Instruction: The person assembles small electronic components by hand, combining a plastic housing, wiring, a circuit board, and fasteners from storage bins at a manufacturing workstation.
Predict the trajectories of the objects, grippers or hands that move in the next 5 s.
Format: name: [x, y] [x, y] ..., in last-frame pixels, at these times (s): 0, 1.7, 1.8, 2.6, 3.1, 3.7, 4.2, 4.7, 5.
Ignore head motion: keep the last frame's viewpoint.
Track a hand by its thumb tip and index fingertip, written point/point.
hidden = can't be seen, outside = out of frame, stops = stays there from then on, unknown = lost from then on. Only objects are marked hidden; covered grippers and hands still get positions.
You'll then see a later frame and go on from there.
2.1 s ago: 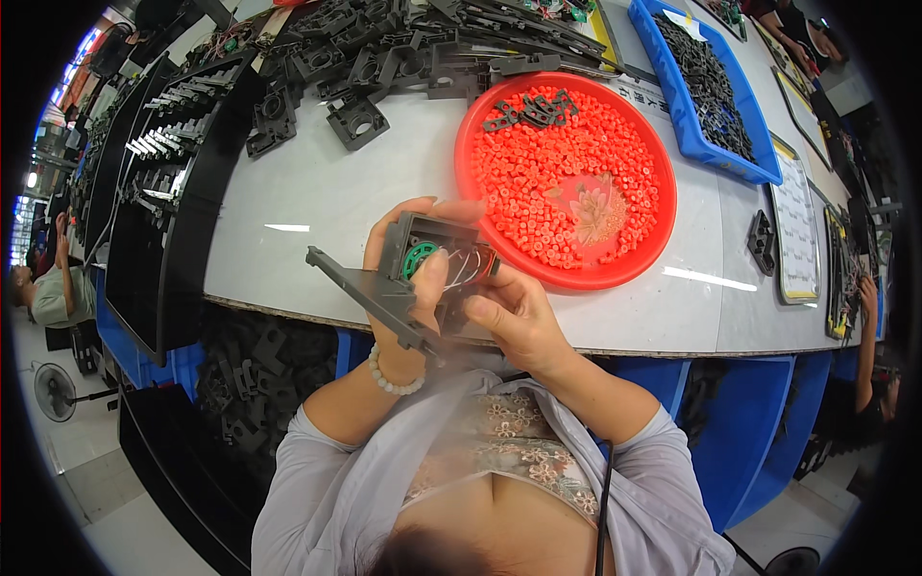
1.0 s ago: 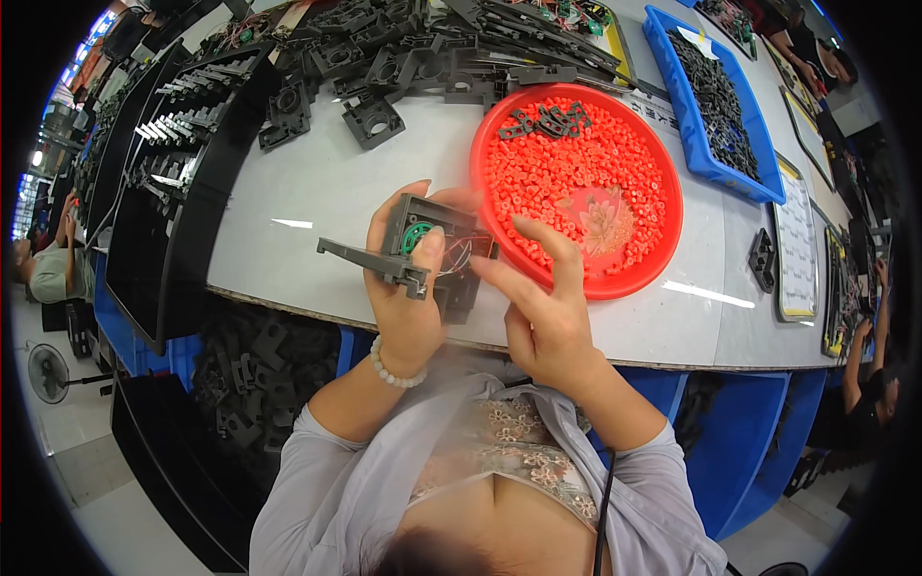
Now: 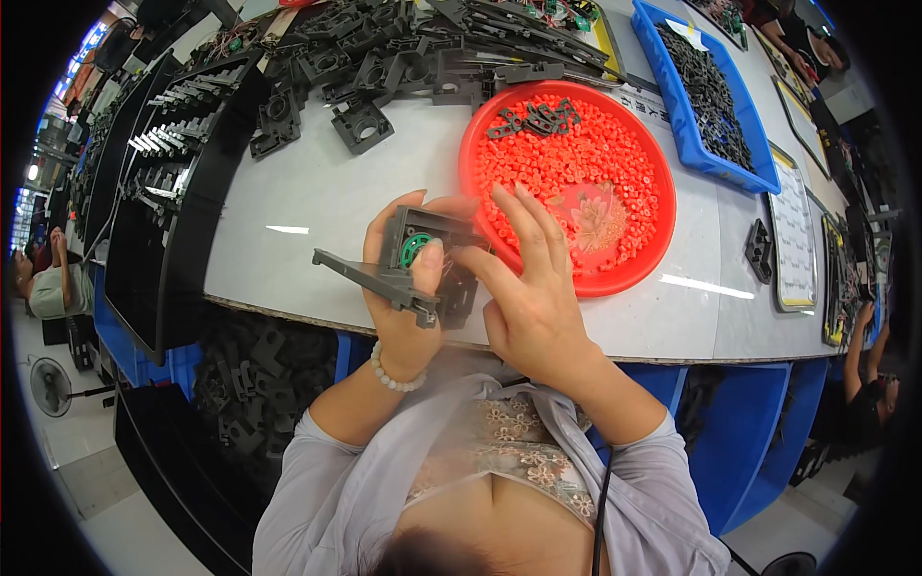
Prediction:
gray housing assembly with long arm and green speaker: [424, 262] [471, 260] [473, 263] [450, 266] [434, 262] [436, 266] [436, 263] [433, 262] [427, 258]
gray plastic housing cover: [759, 251] [708, 257] [709, 256] [493, 285] [476, 281] [532, 273] [616, 288] [616, 288] [601, 283]
left hand: [433, 241]/[421, 193] [363, 253]/[459, 193] [369, 256]/[468, 194] [382, 309]/[482, 207] [424, 303]/[467, 205] [347, 264]/[441, 201] [340, 256]/[442, 201] [333, 248]/[437, 201] [341, 236]/[430, 199]
right hand: [502, 287]/[469, 243] [702, 257]/[722, 237] [706, 257]/[726, 236] [511, 324]/[510, 242] [491, 327]/[498, 226] [470, 345]/[510, 233] [465, 343]/[511, 236] [459, 339]/[508, 238] [447, 346]/[496, 235]

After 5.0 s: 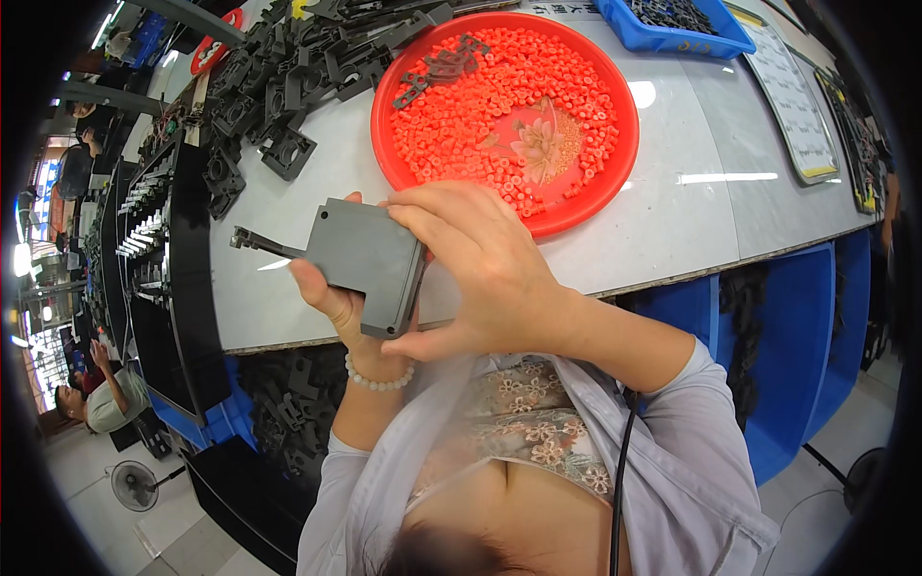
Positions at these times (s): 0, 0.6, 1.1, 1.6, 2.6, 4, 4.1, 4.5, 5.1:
gray housing assembly with long arm and green speaker: [353, 259] [306, 278] [279, 290] [157, 351] [137, 324] [179, 342] [168, 351] stops
gray plastic housing cover: [367, 259] [328, 272] [298, 283] [173, 335] [146, 311] [193, 326] [189, 326] hidden hidden
gray plastic housing with round hole: [223, 183] [223, 183] [223, 183] [223, 183] [223, 183] [223, 183] [223, 183] [223, 183] [295, 215]
left hand: [273, 271]/[348, 198] [314, 288]/[338, 187] [299, 303]/[279, 245] [178, 338]/[171, 324] [152, 306]/[144, 315] [207, 365]/[195, 324] [192, 383]/[184, 352] [253, 227]/[222, 202] [321, 241]/[286, 217]
right hand: [405, 336]/[401, 211] [414, 275]/[402, 230] [394, 279]/[370, 200] [445, 219]/[423, 182] [468, 188]/[448, 157] [470, 187]/[448, 159] [488, 181]/[468, 151] [530, 86]/[520, 65] [337, 11]/outside

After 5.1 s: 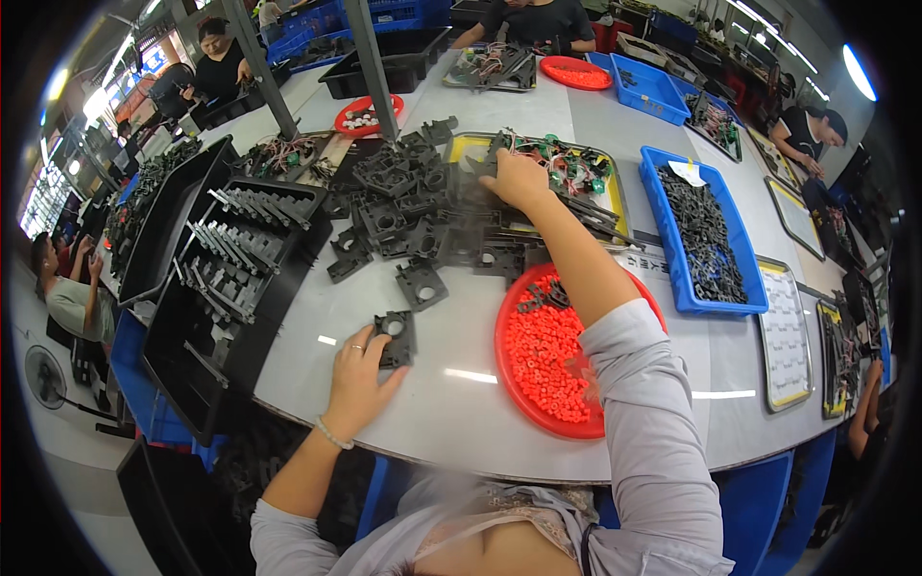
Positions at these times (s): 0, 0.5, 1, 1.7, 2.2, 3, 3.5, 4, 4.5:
gray plastic housing with round hole: [393, 338] [397, 331] [399, 336] [417, 349] [427, 360] [440, 404] [477, 430] [493, 429] [486, 428]
long gray plastic arm with wired circuit board and speaker: [496, 150] [552, 128] [657, 98] [611, 362] [517, 371] [492, 390] [484, 427] [481, 426] [471, 430]
left hand: [401, 369]/[383, 335] [397, 368]/[383, 339] [411, 366]/[385, 333] [429, 369]/[385, 362] [446, 383]/[400, 345] [459, 427]/[451, 356] [509, 466]/[495, 396] [511, 452]/[511, 417] [504, 451]/[504, 405]
right hand: [488, 181]/[503, 163] [541, 92]/[542, 98] [675, 101]/[647, 109] [635, 383]/[606, 340] [542, 387]/[523, 370] [519, 414]/[509, 394] [520, 445]/[513, 425] [520, 449]/[517, 428] [515, 453]/[515, 436]

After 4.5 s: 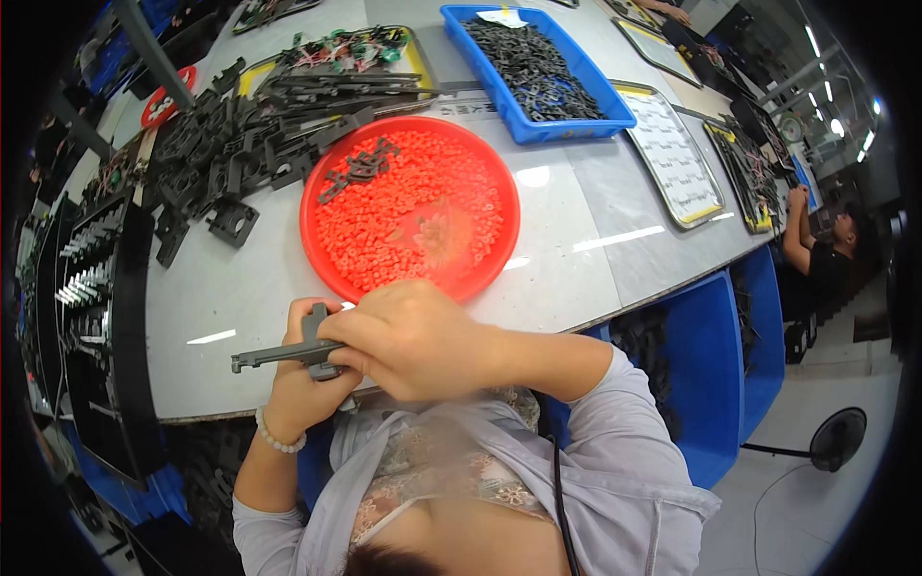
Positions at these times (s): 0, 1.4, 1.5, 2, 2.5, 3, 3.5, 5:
long gray plastic arm with wired circuit board and speaker: [300, 351] [309, 371] stops
small gray button holder: hidden [389, 181] [389, 181] [427, 208] [441, 253] stops
small red plastic button: hidden hidden hidden hidden hidden [443, 205] [445, 223] hidden
left hand: [361, 361]/[334, 309] [352, 366]/[315, 322] stops
right hand: [348, 359]/[336, 339] [435, 216]/[428, 206] [412, 191]/[408, 180] [441, 203]/[436, 196] [448, 198]/[444, 190] [459, 206]/[447, 198] [467, 223]/[454, 218] [473, 226]/[461, 219]

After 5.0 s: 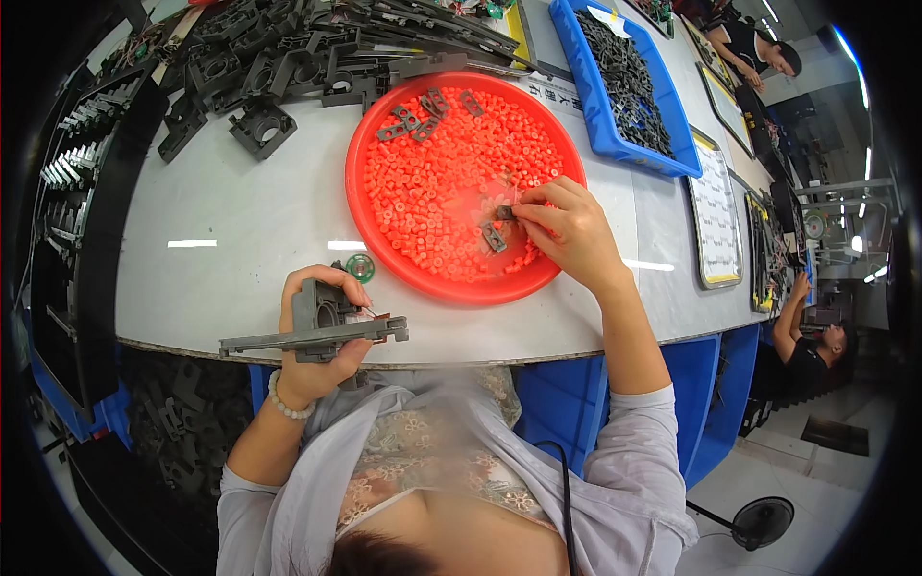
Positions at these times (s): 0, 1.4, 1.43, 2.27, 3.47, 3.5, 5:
gray plastic housing with round hole: [320, 314] [320, 314] [320, 313] [319, 314] [322, 306] [319, 307] [325, 292]
small gray button holder: [506, 213] [509, 222] [509, 222] [510, 228] [539, 228] [536, 226] hidden
left hand: [371, 338]/[339, 278] [369, 337]/[339, 277] [369, 337]/[339, 278] [367, 338]/[337, 276] [365, 330]/[337, 271] [364, 330]/[336, 272] [369, 405]/[356, 197]
right hand: [533, 221]/[524, 210] [516, 204]/[510, 202] [517, 204]/[509, 201] [531, 223]/[521, 215] [537, 229]/[515, 212] [536, 229]/[513, 212] [433, 319]/[409, 298]

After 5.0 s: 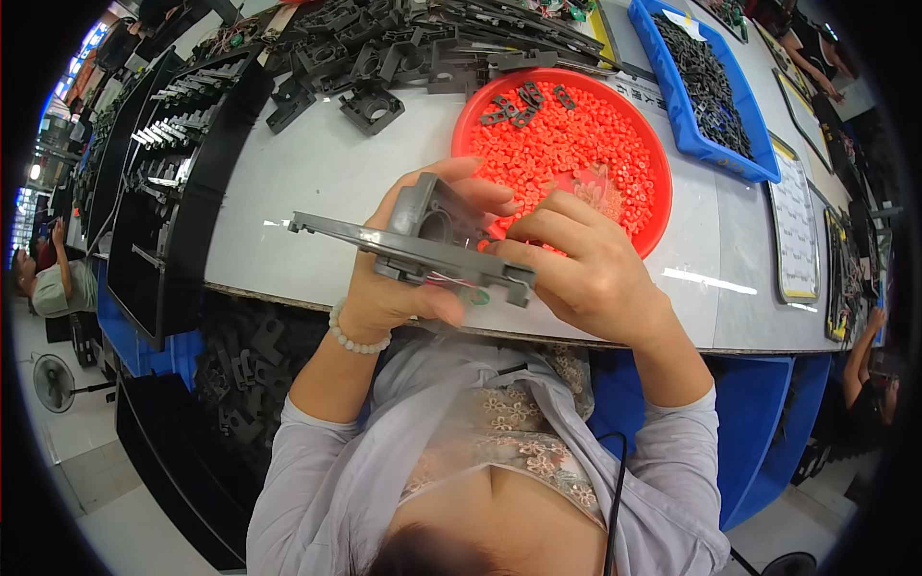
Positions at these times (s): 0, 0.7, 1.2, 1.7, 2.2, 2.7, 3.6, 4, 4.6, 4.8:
gray plastic housing with round hole: [432, 228] [435, 222] [424, 226] [409, 241] [402, 221] [412, 229] [423, 242] [425, 247] [426, 263] [430, 264]
long gray plastic arm with wired circuit board and speaker: [415, 252] [411, 235] [366, 182] [358, 193] [375, 221] [366, 241] [392, 276] [378, 278] [373, 306] [377, 307]
small gray button holder: hidden [498, 252] [480, 238] [463, 250] [452, 238] [463, 244] hidden hidden hidden hidden
small red plastic button: hidden hidden [473, 237] [456, 248] [445, 239] [459, 243] hidden hidden hidden hidden
small red plastic button: hidden hidden [485, 240] [470, 251] [458, 239] [469, 247] hidden hidden hidden hidden
left hand: [458, 328]/[464, 158] [440, 296]/[462, 169] [402, 276]/[452, 131] [392, 277]/[438, 148] [430, 253]/[424, 152] [439, 244]/[428, 154] [451, 281]/[435, 168] [444, 289]/[434, 171] [443, 322]/[426, 190] [445, 329]/[428, 194]
right hand: [524, 276]/[505, 251] [504, 275]/[489, 252] [496, 291]/[492, 222] [486, 301]/[459, 299] [505, 290]/[514, 251] [503, 284]/[510, 252] [491, 263]/[495, 242] [484, 266]/[495, 249] [488, 274]/[496, 254] [489, 279]/[500, 257]

